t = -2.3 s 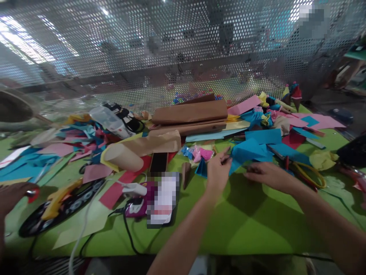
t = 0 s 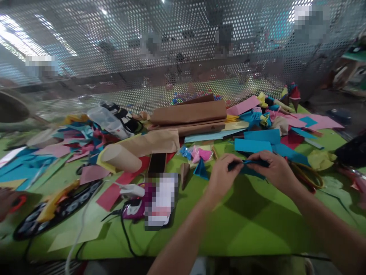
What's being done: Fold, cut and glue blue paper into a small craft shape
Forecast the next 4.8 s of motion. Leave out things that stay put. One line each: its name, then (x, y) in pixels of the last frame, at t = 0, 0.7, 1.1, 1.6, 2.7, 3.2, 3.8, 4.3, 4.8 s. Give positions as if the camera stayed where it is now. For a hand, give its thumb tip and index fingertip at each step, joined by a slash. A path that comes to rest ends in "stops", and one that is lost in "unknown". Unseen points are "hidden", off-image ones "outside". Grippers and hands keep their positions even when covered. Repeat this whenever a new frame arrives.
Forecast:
folded blue paper sheet: (248, 167) (250, 169) (254, 166) (256, 166) (254, 169) (253, 172) (254, 166) (251, 172) (247, 160)
left hand: (243, 165)/(244, 164) (242, 164)/(244, 164) (240, 163)/(241, 157) (238, 162)/(241, 159) (239, 164)/(242, 166) (242, 167)/(245, 168) (229, 161)/(233, 163) (241, 165)/(242, 166) (236, 157)/(238, 160)
right hand: (248, 164)/(247, 160) (247, 164)/(247, 162) (256, 155)/(256, 157) (258, 154)/(258, 156) (253, 159)/(252, 159) (251, 160)/(253, 163) (257, 153)/(259, 156) (250, 161)/(248, 159) (254, 158)/(254, 147)

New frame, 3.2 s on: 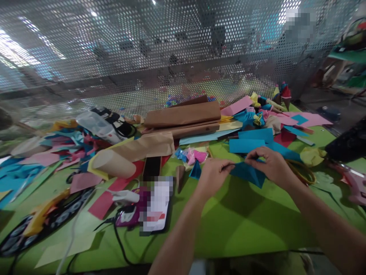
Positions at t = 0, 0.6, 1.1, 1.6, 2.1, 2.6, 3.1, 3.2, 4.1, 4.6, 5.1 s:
folded blue paper sheet: (248, 172) (248, 166) (245, 172) (241, 160) (241, 160) (240, 154) stops
left hand: (236, 167)/(239, 167) (224, 161)/(228, 164) (236, 165)/(237, 166) (230, 158)/(233, 160) (232, 158)/(237, 157) (228, 156)/(230, 152) (228, 157)/(231, 152) (228, 157)/(230, 151) (233, 160)/(235, 153) (229, 159)/(233, 153) (229, 158)/(232, 153)
right hand: (245, 160)/(247, 162) (250, 152)/(253, 155) (244, 161)/(243, 159) (248, 158)/(247, 147) (243, 160)/(242, 148) (244, 160)/(243, 144) (241, 162)/(241, 148) (241, 163)/(240, 149) (244, 158)/(245, 144) (242, 161)/(241, 151) (250, 157)/(247, 147)

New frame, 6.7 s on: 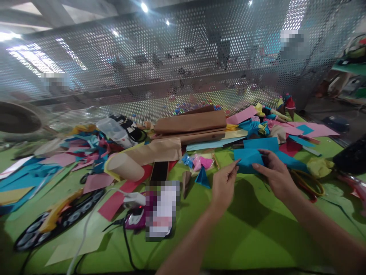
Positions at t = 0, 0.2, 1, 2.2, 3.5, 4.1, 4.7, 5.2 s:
folded blue paper sheet: (250, 162) (250, 163) (245, 163) (245, 173) (242, 176) (238, 174) (237, 173) (238, 179)
left hand: (238, 167)/(241, 159) (235, 167)/(239, 159) (236, 167)/(238, 158) (242, 173)/(250, 165) (233, 163)/(236, 167) (232, 162)/(230, 165) (230, 161)/(232, 164) (236, 165)/(239, 169)
right hand: (253, 163)/(255, 150) (250, 168)/(255, 152) (248, 169)/(242, 161) (248, 169)/(245, 169) (253, 162)/(248, 162) (252, 167)/(252, 164) (260, 168)/(254, 166) (247, 174)/(250, 178)

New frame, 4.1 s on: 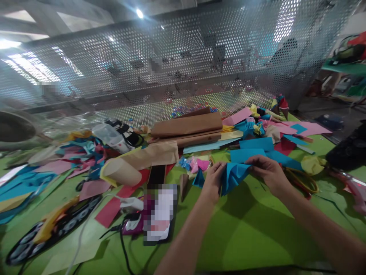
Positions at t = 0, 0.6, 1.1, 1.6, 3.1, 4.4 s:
folded blue paper sheet: (234, 175) (233, 174) (234, 179) (234, 180) (240, 187) (233, 175)
left hand: (228, 163)/(226, 166) (226, 162)/(228, 165) (232, 166)/(234, 169) (232, 167)/(234, 170) (239, 172)/(243, 173) (223, 163)/(225, 168)
right hand: (247, 167)/(247, 164) (254, 168)/(249, 166) (243, 174)/(246, 178) (242, 175)/(246, 178) (240, 177)/(245, 179) (243, 167)/(244, 176)

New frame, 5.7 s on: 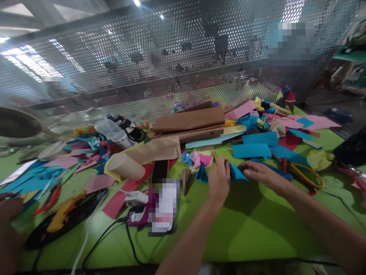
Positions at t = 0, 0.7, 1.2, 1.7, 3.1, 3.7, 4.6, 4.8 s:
left hand: (228, 161)/(229, 168) (230, 159)/(230, 164) (227, 157)/(228, 161) (228, 157)/(228, 161) (230, 158)/(231, 160) (234, 160)/(232, 161) (238, 164)/(237, 166) (241, 166)/(239, 168)
right hand: (241, 172)/(240, 173) (255, 154)/(243, 154) (246, 167)/(240, 157) (243, 168)/(239, 170) (253, 159)/(252, 161) (254, 158)/(254, 159) (247, 165)/(250, 169) (245, 168)/(246, 170)

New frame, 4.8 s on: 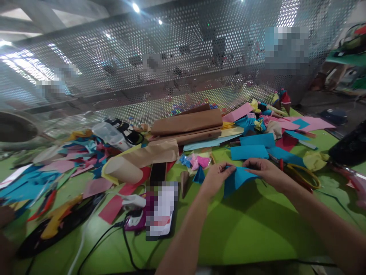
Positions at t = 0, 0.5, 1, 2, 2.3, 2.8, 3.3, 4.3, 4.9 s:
folded blue paper sheet: (238, 178) (239, 179) (238, 182) (236, 179) (234, 177) (234, 172) (237, 172) (241, 169) (242, 172)
left hand: (238, 167)/(236, 170) (240, 173)/(241, 167) (239, 170)/(236, 171) (236, 168)/(233, 162) (233, 166)/(231, 160) (234, 163)/(234, 162) (236, 167)/(235, 171) (237, 171)/(235, 175) (240, 173)/(241, 171)
right hand: (242, 170)/(243, 171) (243, 170)/(249, 171) (245, 175)/(247, 173) (246, 174)/(244, 171) (243, 170)/(240, 165) (245, 163)/(247, 164) (242, 168)/(242, 166) (243, 166)/(242, 162) (242, 168)/(244, 168)

